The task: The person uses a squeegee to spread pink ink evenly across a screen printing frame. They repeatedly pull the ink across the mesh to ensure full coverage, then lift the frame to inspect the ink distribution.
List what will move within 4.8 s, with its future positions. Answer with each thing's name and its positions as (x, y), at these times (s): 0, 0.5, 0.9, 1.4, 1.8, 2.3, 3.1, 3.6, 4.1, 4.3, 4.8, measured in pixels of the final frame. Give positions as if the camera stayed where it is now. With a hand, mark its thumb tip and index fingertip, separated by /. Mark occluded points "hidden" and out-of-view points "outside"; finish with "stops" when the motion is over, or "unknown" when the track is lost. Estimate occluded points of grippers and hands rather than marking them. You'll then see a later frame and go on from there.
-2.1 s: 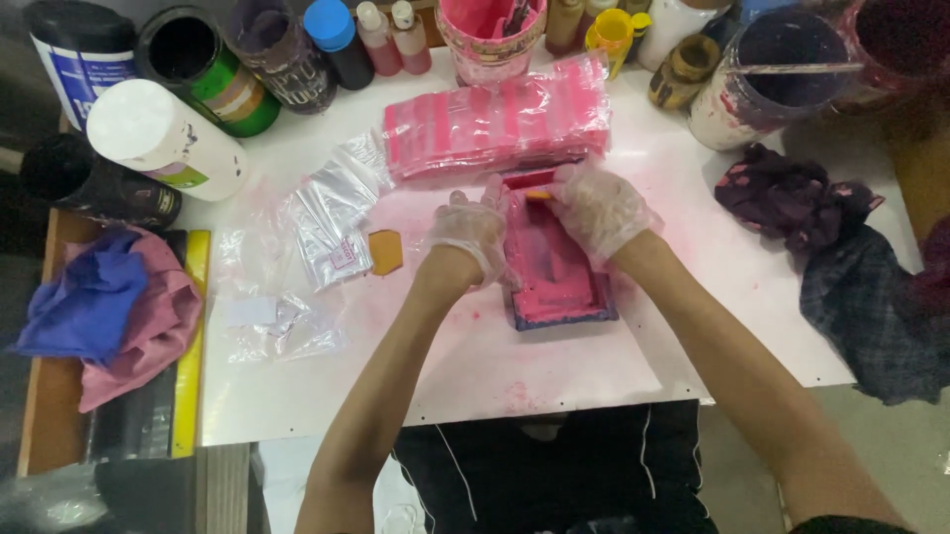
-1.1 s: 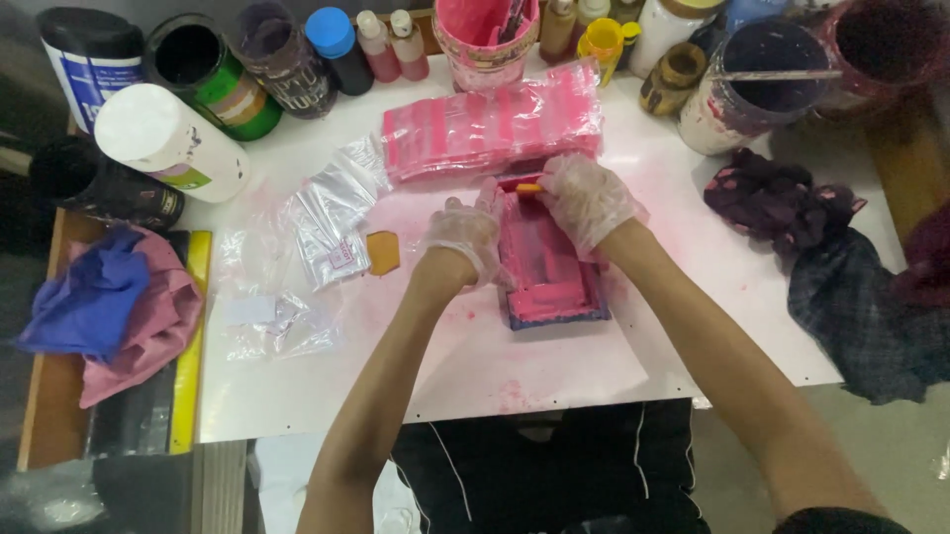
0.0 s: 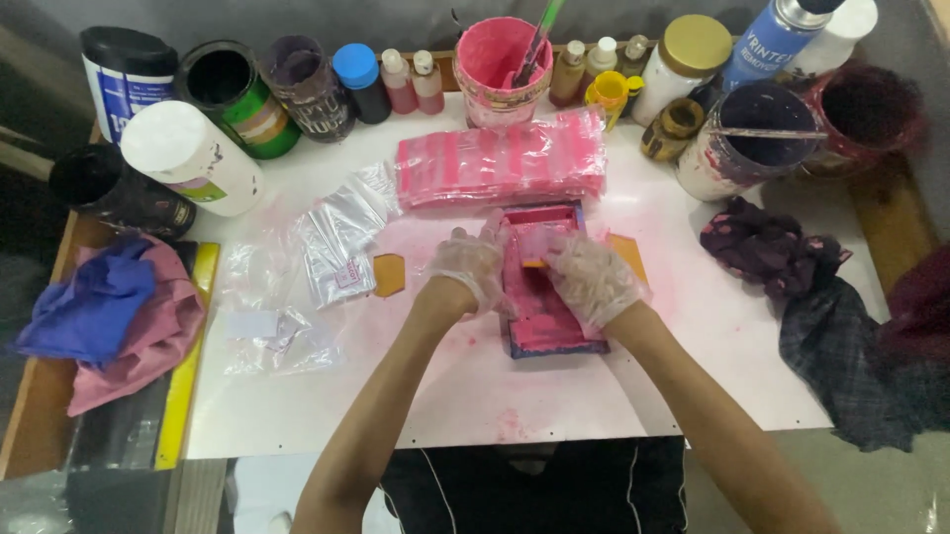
orange squeegee: (534, 266) (542, 263) (539, 261) (551, 282) (541, 239) (556, 314) (545, 281) (547, 279) (543, 285) (549, 324) (537, 220)
left hand: (519, 324)/(507, 227) (519, 323)/(505, 227) (517, 322)/(508, 225) (516, 325)/(506, 227) (515, 323)/(507, 228) (518, 326)/(506, 227) (519, 324)/(505, 230) (517, 324)/(507, 226) (520, 324)/(508, 226) (519, 324)/(507, 226) (522, 300)/(493, 201)
right hand: (542, 270)/(537, 256) (551, 267)/(549, 255) (548, 269)/(549, 257) (560, 295)/(559, 282) (545, 259)/(544, 246) (560, 330)/(559, 315) (548, 296)/(543, 272) (553, 335)/(550, 307) (550, 332)/(547, 304) (564, 332)/(566, 318) (548, 221)/(543, 212)

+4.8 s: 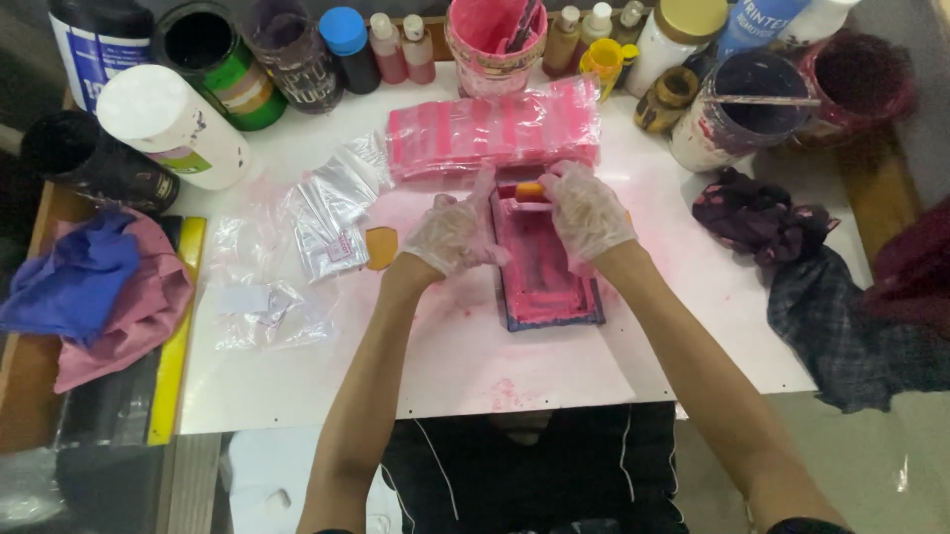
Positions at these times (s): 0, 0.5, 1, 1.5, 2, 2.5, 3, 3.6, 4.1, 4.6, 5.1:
orange squeegee: (530, 191) (532, 180) (532, 180) (532, 180) (437, 187) (487, 180) (521, 172) (604, 73) (487, 193) (499, 181) (562, 158)
pink-inked screen printing frame: (545, 251) (545, 251) (544, 248) (538, 245) (457, 263) (499, 260) (532, 246) (574, 172) (490, 264) (482, 256) (482, 253)
left hand: (517, 269)/(487, 169) (492, 193)/(480, 166) (537, 214)/(496, 216) (503, 212)/(484, 215) (422, 230)/(411, 246) (440, 212)/(437, 224) (478, 203)/(467, 211) (510, 143)/(493, 146) (456, 226)/(438, 210) stops
right hand: (541, 193)/(535, 184) (638, 146)/(625, 137) (668, 168)/(615, 134) (663, 185)/(618, 132) (690, 175)/(633, 130) (584, 166)/(582, 154) (540, 175)/(550, 181) (622, 80)/(633, 88) (493, 193)/(501, 176) (505, 185)/(508, 171) (567, 164)/(571, 154)

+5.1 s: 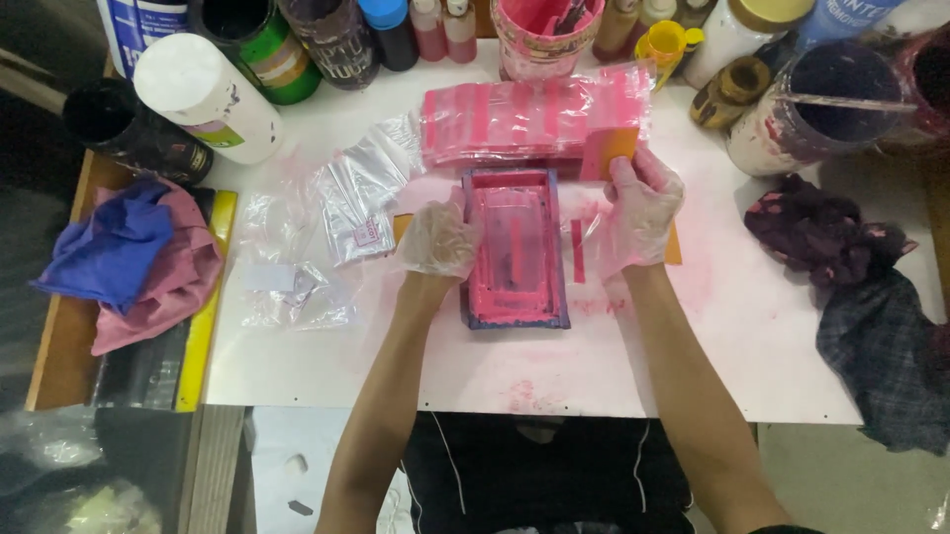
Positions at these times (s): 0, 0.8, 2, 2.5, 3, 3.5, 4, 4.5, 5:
orange squeegee: (610, 153) (548, 178) (518, 271) (518, 217) (522, 262) (519, 239) (520, 269) (515, 227) (526, 276)
left hand: (482, 216)/(466, 199) (490, 228)/(474, 206) (490, 238)/(476, 212) (493, 242)/(480, 215) (479, 246)/(470, 229) (482, 242)/(472, 224) stops
right hand: (615, 158)/(620, 147) (557, 184)/(565, 171) (535, 291)/(539, 274) (530, 224)/(534, 214) (531, 276)/(533, 262) (529, 240)/(532, 226) (520, 284)/(528, 271) (525, 232)/(523, 217) (543, 288)/(536, 270)

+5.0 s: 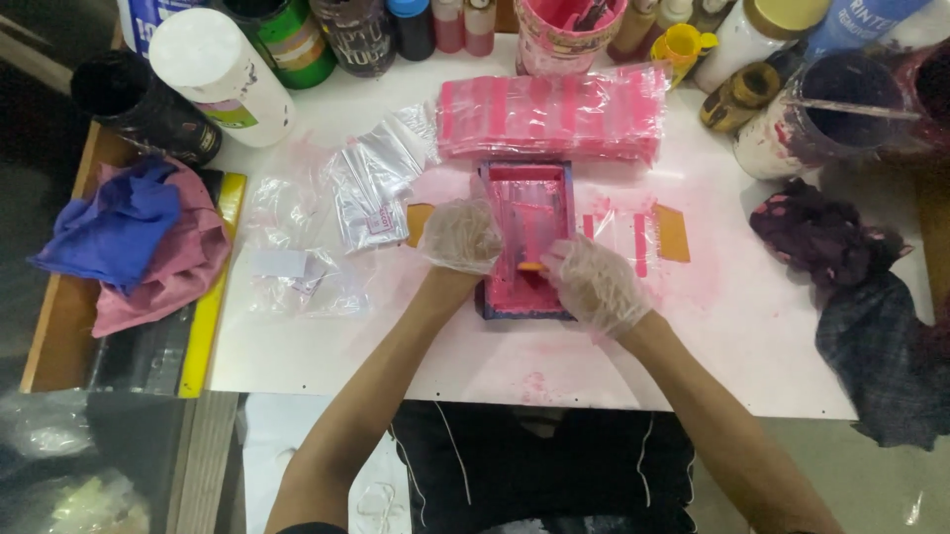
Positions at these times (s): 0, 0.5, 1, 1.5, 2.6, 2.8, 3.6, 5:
orange squeegee: (531, 268) (526, 209) (531, 244) (527, 232) (530, 303) (531, 266) (530, 293) (518, 189)
left hand: (489, 232)/(477, 212) (490, 230)/(476, 208) (491, 230)/(476, 208) (493, 230)/(478, 207) (494, 226)/(477, 202) (495, 226)/(476, 202) (498, 221)/(478, 195) (500, 214)/(475, 186)
right hand: (547, 281)/(541, 263) (543, 217)/(538, 200) (531, 255)/(541, 238) (532, 241)/(540, 227) (543, 307)/(536, 291) (546, 272)/(539, 265) (540, 301)/(533, 289) (538, 272)/(532, 260)

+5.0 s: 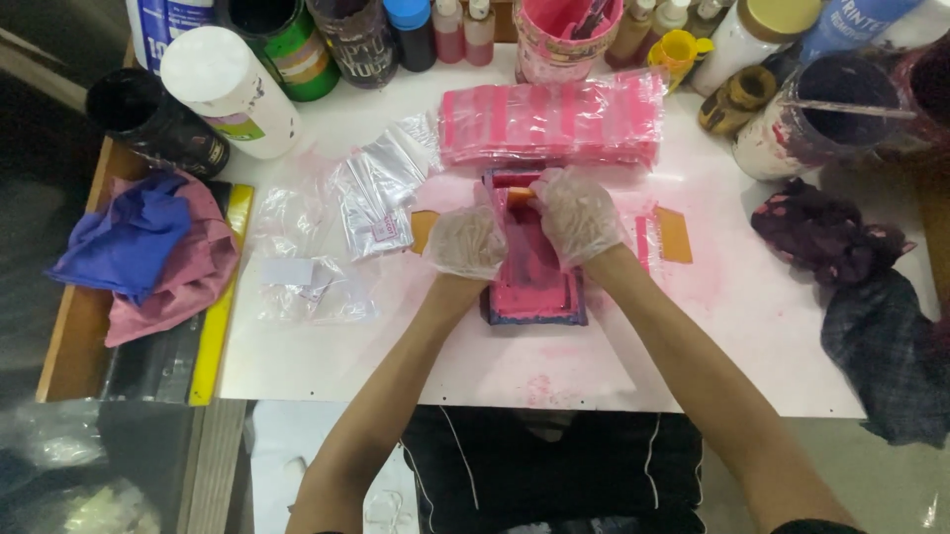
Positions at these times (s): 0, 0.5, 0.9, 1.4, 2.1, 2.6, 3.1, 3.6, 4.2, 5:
orange squeegee: (521, 194) (524, 301) (528, 188) (529, 294) (529, 175) (537, 175) (537, 175) (527, 171) (375, 165) (365, 173)
pink-inked screen printing frame: (533, 246) (531, 244) (534, 243) (531, 243) (534, 245) (534, 240) (531, 243) (524, 242) (400, 239) (392, 248)
left hand: (504, 219)/(479, 191) (503, 219)/(476, 190) (504, 219)/(477, 189) (506, 215)/(477, 186) (508, 211)/(475, 181) (508, 212)/(475, 181) (505, 208)/(471, 175) (481, 224)/(474, 196) (350, 224)/(335, 199) (345, 232)/(322, 203)
right hand: (542, 276)/(536, 264) (541, 306)/(533, 294) (547, 195)/(540, 183) (544, 302)/(542, 290) (542, 177)/(544, 171) (706, 151)/(679, 135) (690, 192)/(645, 142) (658, 190)/(634, 149) (612, 204)/(607, 173) (486, 265)/(482, 228)

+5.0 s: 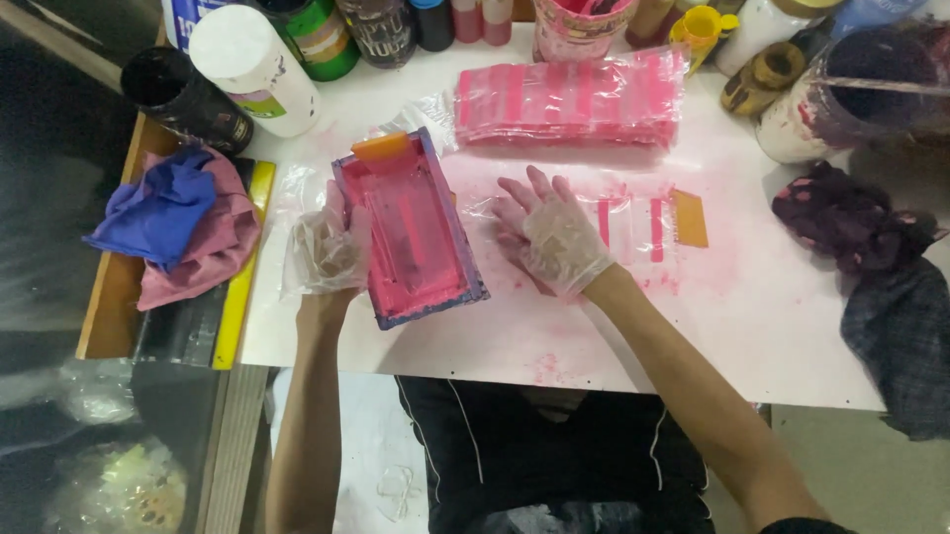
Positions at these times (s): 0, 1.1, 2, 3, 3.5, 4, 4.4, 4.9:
orange squeegee: (383, 151) (580, 55) (492, 169) (529, 148) (459, 163) (476, 245) (478, 242) (467, 205)
pink-inked screen printing frame: (408, 227) (549, 128) (478, 227) stops
left hand: (363, 209)/(342, 181) (494, 82)/(465, 31) (439, 209)/(433, 189) (444, 198)/(431, 178) (438, 209)/(436, 212) stops
right hand: (500, 246)/(497, 211) (598, 65)/(606, 47) (490, 173)/(498, 160) (532, 145)/(530, 143) (479, 167)/(481, 164) (482, 251)/(487, 242) (482, 252)/(483, 236) (475, 204)/(474, 197)

